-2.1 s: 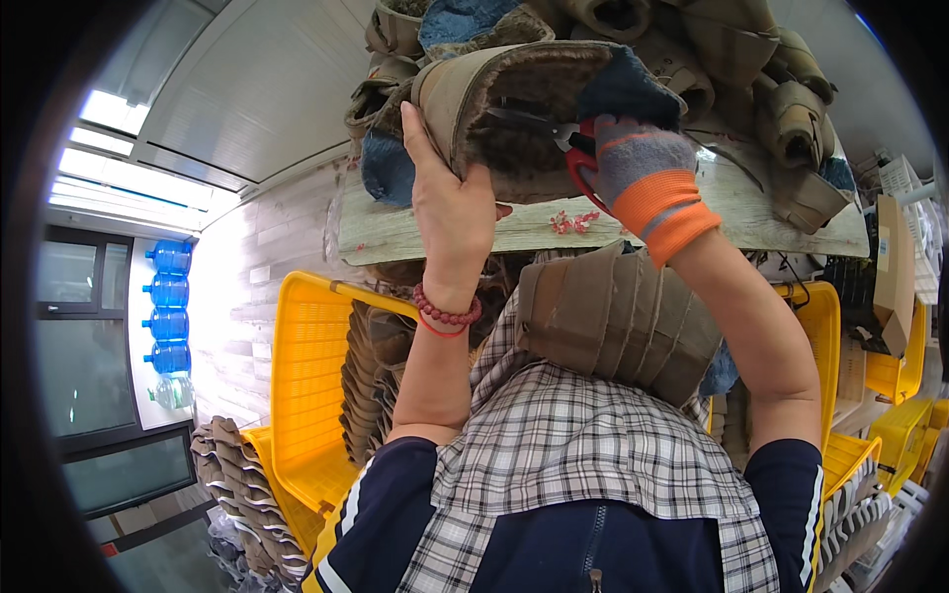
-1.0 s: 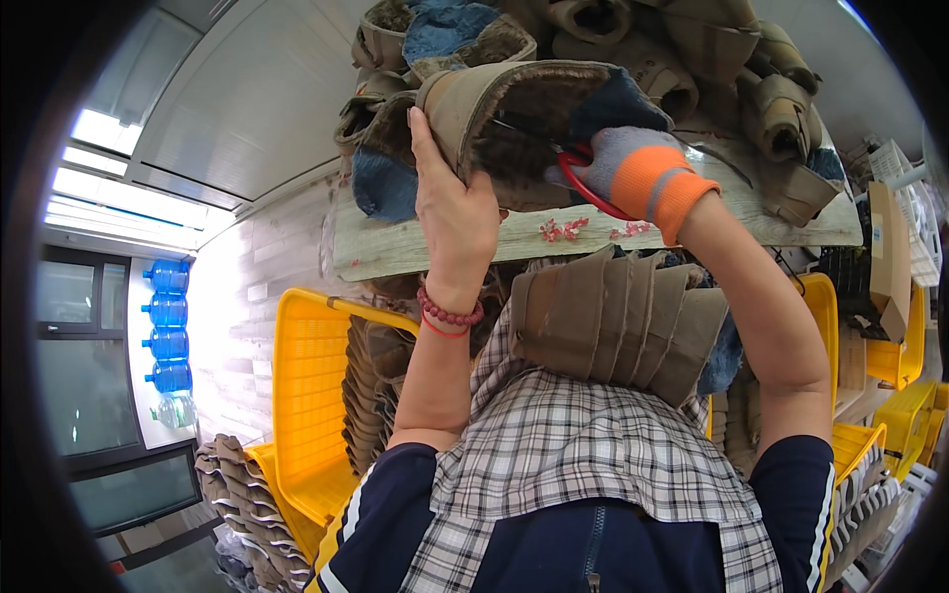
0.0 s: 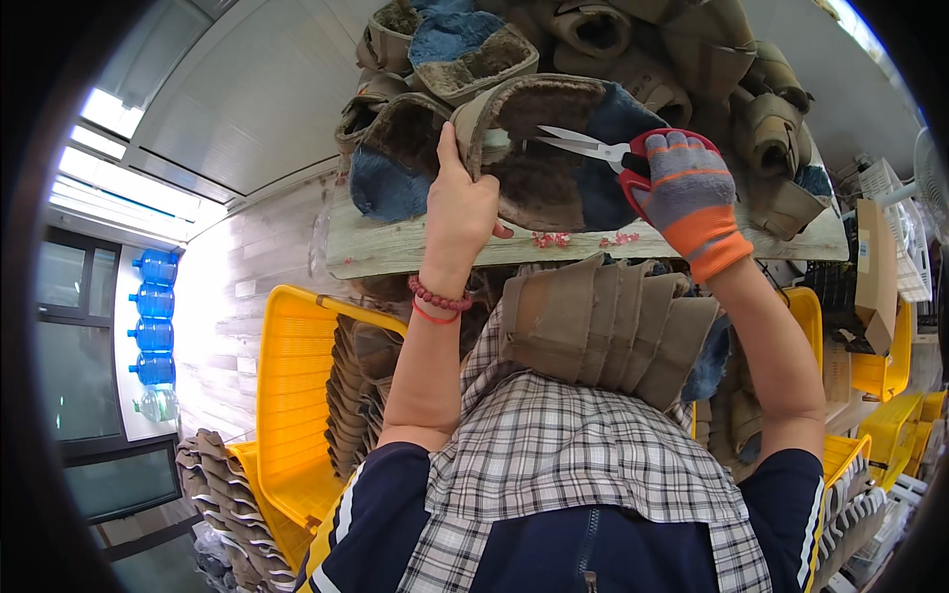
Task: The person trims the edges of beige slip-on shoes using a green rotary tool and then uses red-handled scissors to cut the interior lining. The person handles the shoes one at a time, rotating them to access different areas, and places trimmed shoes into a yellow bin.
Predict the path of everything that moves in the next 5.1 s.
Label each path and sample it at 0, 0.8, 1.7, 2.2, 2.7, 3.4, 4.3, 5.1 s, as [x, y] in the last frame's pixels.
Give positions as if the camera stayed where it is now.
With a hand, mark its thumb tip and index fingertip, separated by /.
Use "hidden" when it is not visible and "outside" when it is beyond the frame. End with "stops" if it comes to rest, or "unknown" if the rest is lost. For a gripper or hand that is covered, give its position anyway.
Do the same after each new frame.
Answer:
red-handled scissors: [620, 154] [608, 128] [666, 113] [799, 380] [716, 333] [696, 179] [530, 210] [566, 241]
nested stack of beige shoe uppers: [605, 329] [605, 329] [605, 329] [606, 330] [605, 327] [570, 173] [569, 191] [569, 191]
beige fur-lined shoe upper: [552, 151] [561, 160] [729, 163] [757, 372] [701, 357] [679, 176] stops
beige fur-lined shoe upper: [397, 156] [397, 156] [397, 156] [397, 156] [397, 156] [397, 156] [330, 255] [568, 335]
left hand: [486, 181]/[447, 134] [496, 176]/[469, 137] [636, 185]/[608, 106] [492, 294]/[502, 297] [524, 302]/[544, 301] [471, 184]/[468, 182] [396, 311]/[380, 301] [491, 311]/[508, 311]
right hand: [635, 181]/[652, 146] [623, 141]/[627, 114] [626, 137]/[652, 137] [775, 375]/[788, 348] [693, 365]/[691, 347] [688, 174]/[683, 167] [504, 235]/[513, 208] [587, 258]/[586, 233]

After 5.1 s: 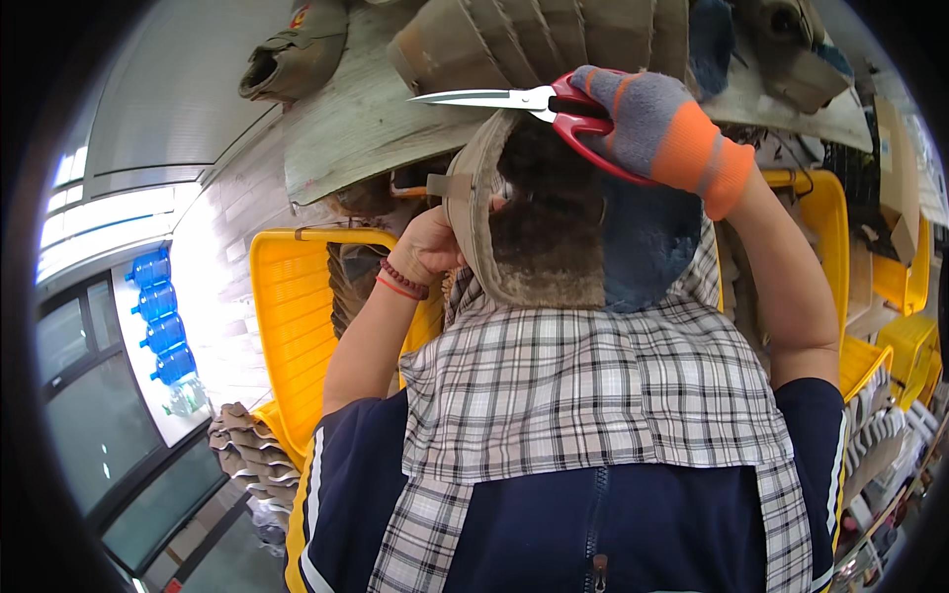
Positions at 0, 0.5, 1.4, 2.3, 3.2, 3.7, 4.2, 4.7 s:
red-handled scissors: [546, 101] [601, 211] [599, 203] [738, 34] [778, 102] [587, 119] [530, 168] [588, 123]
nested stack of beige shoe uppers: [549, 37] [549, 37] [549, 37] [584, 18] [499, 12] stops
beige fur-lined shoe upper: [564, 215] [538, 203] [540, 204] [760, 35] [675, 4] stops
beige fur-lined shoe upper: [294, 59] [294, 59] [294, 59] [294, 59] [213, 110] [454, 164] [483, 180] [486, 180]
left hand: [473, 201]/[494, 198] [467, 224]/[487, 218] [467, 223]/[483, 218] outside [158, 155]/[169, 137] [327, 182]/[371, 164] [365, 179]/[401, 167] [359, 183]/[400, 170]
right hand: [575, 117]/[570, 89] [616, 227]/[622, 191] [615, 228]/[631, 188] [704, 50]/[704, 24] [776, 120]/[739, 91] [622, 145]/[612, 93] [570, 177]/[560, 138] [614, 161]/[604, 96]

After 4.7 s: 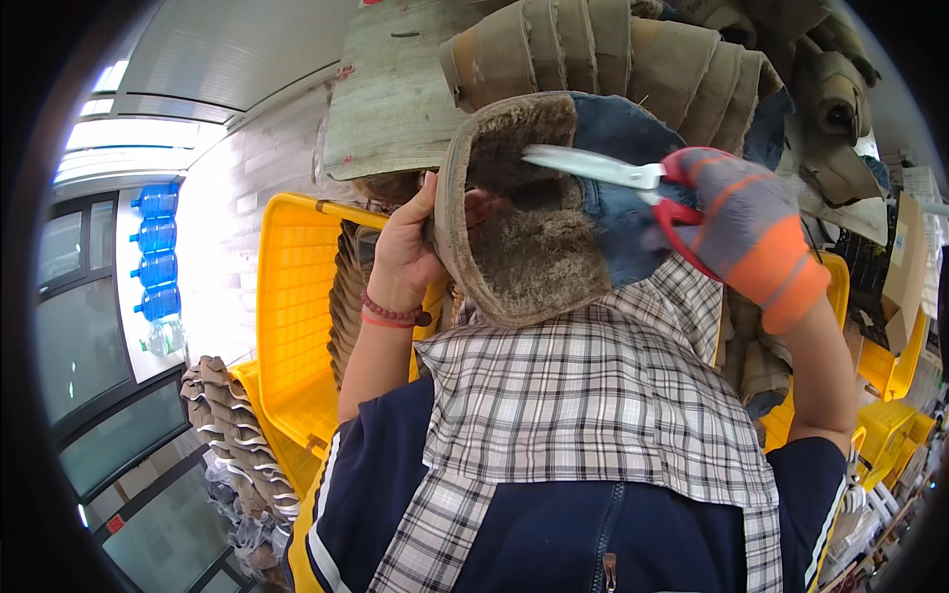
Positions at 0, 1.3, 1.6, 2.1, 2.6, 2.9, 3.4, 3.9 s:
red-handled scissors: [655, 179] [787, 116] [779, 78] [739, 123] [774, 164] [886, 125] [654, 7] outside
nested stack of beige shoe uppers: [615, 62] [639, 76] [578, 78] [534, 84] stops
beige fur-lined shoe upper: [546, 205] [800, 156] [794, 108] [721, 101] [726, 102] [726, 102] hidden hidden
left hand: [420, 174]/[464, 172] [435, 65]/[461, 58] [378, 93]/[412, 68] [303, 77]/[314, 88] outside outside unknown
right hand: [668, 219]/[676, 160] [742, 119]/[747, 101] [743, 101]/[719, 59] [728, 126]/[712, 135] [759, 171]/[743, 155] [847, 147]/[867, 121] [685, 45]/[723, 18] [674, 21]/[700, 12]

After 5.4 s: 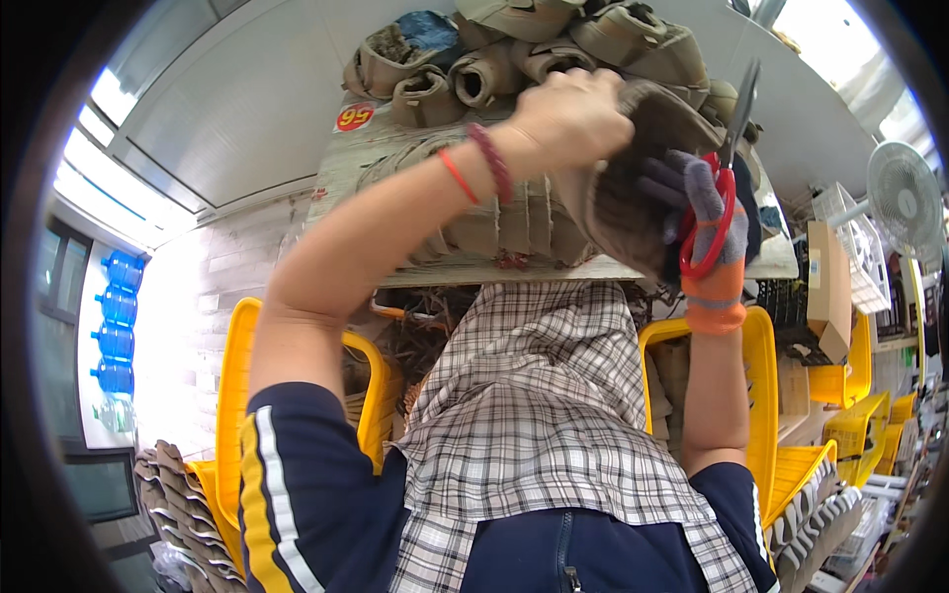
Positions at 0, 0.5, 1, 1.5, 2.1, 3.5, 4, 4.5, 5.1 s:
red-handled scissors: [724, 163] [703, 267] [604, 175] [669, 259] [704, 283] [589, 226] [570, 230] [574, 231] [589, 225]
nested stack of beige shoe uppers: [489, 219] [489, 219] [532, 189] [433, 200] stops
beige fur-lined shoe upper: [652, 178] [654, 269] [600, 198] [616, 212] stops
beige fur-lined shoe upper: [615, 30] [615, 30] [615, 30] [615, 30] outside [527, 213] [534, 221] [536, 222] [542, 223]
left hand: [612, 118]/[605, 87] [614, 173]/[624, 154] [543, 161]/[511, 136] [614, 64]/[612, 58] outside [413, 232]/[438, 209] [426, 236]/[447, 219] [422, 234]/[453, 211] unknown
right hand: [704, 168]/[679, 158] [665, 265]/[682, 253] [566, 187]/[576, 167] [656, 260]/[647, 250] [682, 290]/[685, 277] [582, 265]/[625, 229] [565, 263]/[620, 251] [574, 257]/[623, 243] [590, 251]/[642, 246]

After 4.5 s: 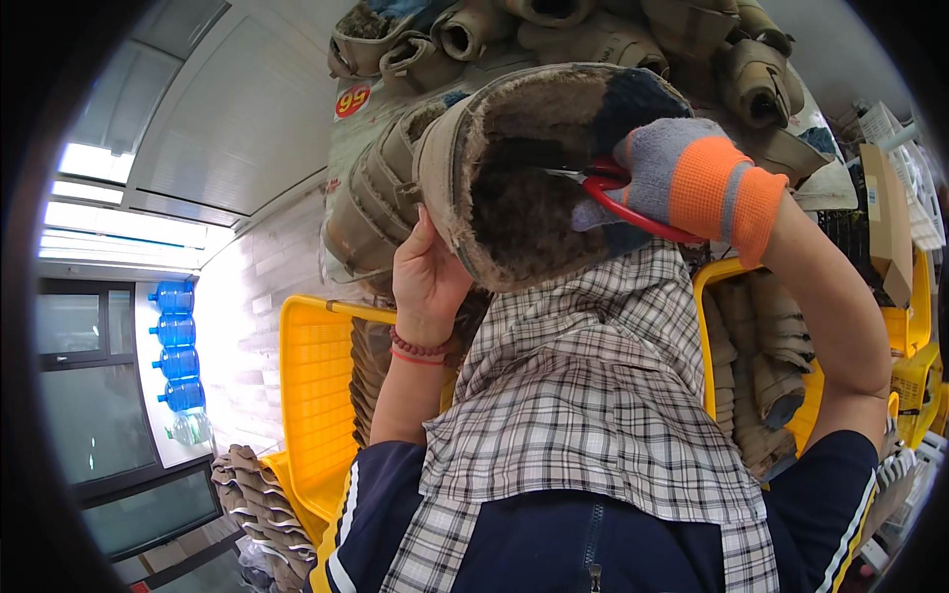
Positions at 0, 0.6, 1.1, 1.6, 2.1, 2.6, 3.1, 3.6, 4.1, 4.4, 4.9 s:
red-handled scissors: [584, 176] [600, 166] [592, 171] [644, 120] [648, 114] [653, 117] [718, 131] [776, 182] [658, 133] [695, 159] [748, 214]
nested stack of beige shoe uppers: [383, 193] [383, 193] [383, 193] [383, 193] [383, 193] [383, 193] [383, 193] [383, 193] [479, 140] [341, 222] [341, 222]
beige fur-lined shoe upper: [541, 173] [548, 173] [553, 173] [565, 169] [572, 168] [577, 171] [581, 170] [722, 180] [657, 131] [672, 146] [672, 146]
right hand: [586, 209]/[648, 182] [603, 199]/[672, 182] [604, 185]/[653, 176] [680, 132]/[688, 86] [674, 123]/[682, 81] [679, 125]/[686, 83] [714, 161]/[738, 121] [720, 190]/[743, 171] [624, 136]/[633, 114] [682, 165]/[679, 156] [737, 224]/[723, 211]

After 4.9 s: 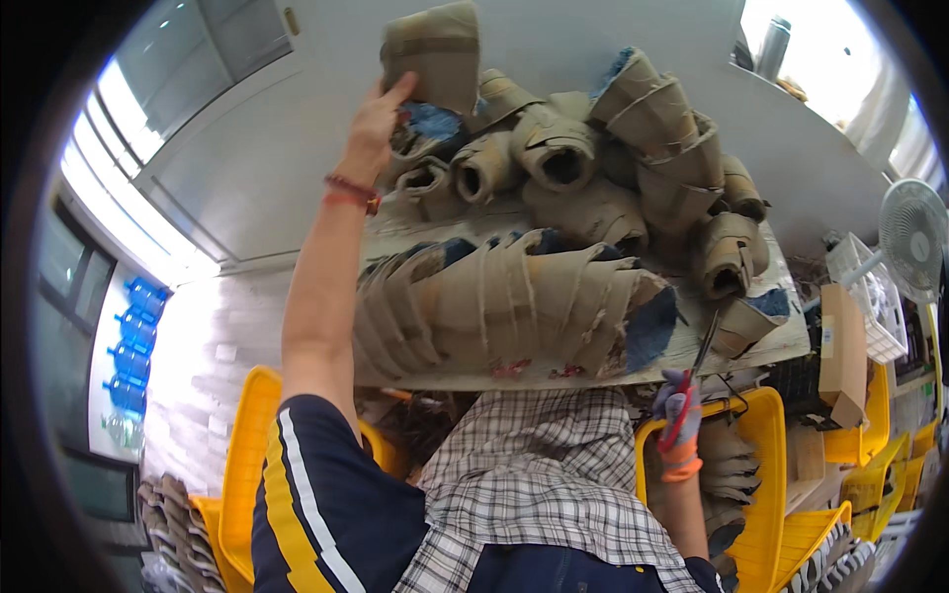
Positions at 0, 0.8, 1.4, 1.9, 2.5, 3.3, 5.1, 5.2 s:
red-handled scissors: [690, 378] [501, 360] [525, 330] [536, 311] [559, 323] [672, 320] [511, 327] [507, 329]
nested stack of beige shoe uppers: [497, 308] [497, 308] [497, 308] [497, 308] [497, 308] [497, 309] [332, 348] [332, 348]
beige fur-lined shoe upper: [433, 67] [458, 354] [469, 354] [485, 353] [503, 359] [648, 328] hidden hidden
beige fur-lined shoe upper: [504, 98] [504, 98] [504, 98] [504, 98] [504, 98] [504, 98] [447, 338] [446, 338]
left hand: [407, 72]/[415, 71] [375, 383]/[389, 371] [378, 379]/[399, 364] [384, 372]/[419, 351] [397, 369]/[432, 351] [549, 266]/[534, 245] [357, 360]/[372, 341] [358, 360]/[372, 341]
right hand: [678, 387]/[668, 375] [524, 378]/[532, 345] [544, 343]/[547, 312] [564, 320]/[568, 290] [583, 328]/[590, 302] [632, 337]/[648, 312] [537, 351]/[544, 314] [533, 350]/[540, 314]

